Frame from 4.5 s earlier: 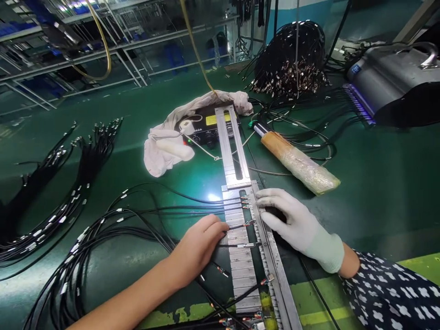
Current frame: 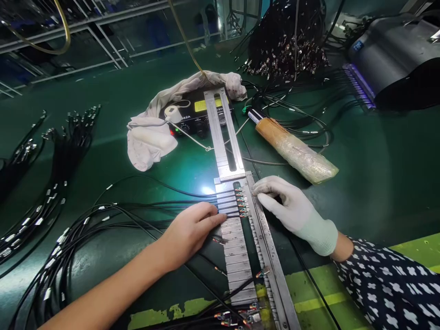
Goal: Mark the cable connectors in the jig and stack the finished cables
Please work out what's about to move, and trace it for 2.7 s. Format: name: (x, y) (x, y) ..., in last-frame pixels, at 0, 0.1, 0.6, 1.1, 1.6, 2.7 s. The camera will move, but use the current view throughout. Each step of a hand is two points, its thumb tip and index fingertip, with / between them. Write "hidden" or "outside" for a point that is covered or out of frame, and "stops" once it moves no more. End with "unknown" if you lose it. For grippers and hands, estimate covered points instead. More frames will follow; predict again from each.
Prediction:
black cable with metal connector: (208, 237) (208, 237) (208, 237) (186, 246) (199, 231) (202, 228)
left hand: (212, 224)/(228, 219) (213, 224)/(228, 219) (210, 231)/(227, 219) (192, 245)/(196, 245) (221, 231)/(227, 226) (215, 242)/(230, 228)
right hand: (260, 196)/(255, 197) (260, 196)/(255, 197) (260, 194)/(255, 196) (262, 205)/(257, 207) (262, 202)/(256, 204) (269, 215)/(254, 213)

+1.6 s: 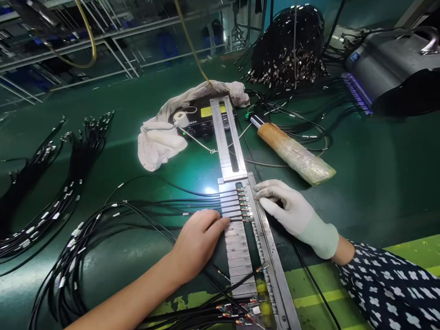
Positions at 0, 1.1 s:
left hand: (224, 226)/(229, 222) (218, 237)/(232, 224)
right hand: (263, 200)/(258, 202) (270, 213)/(255, 210)

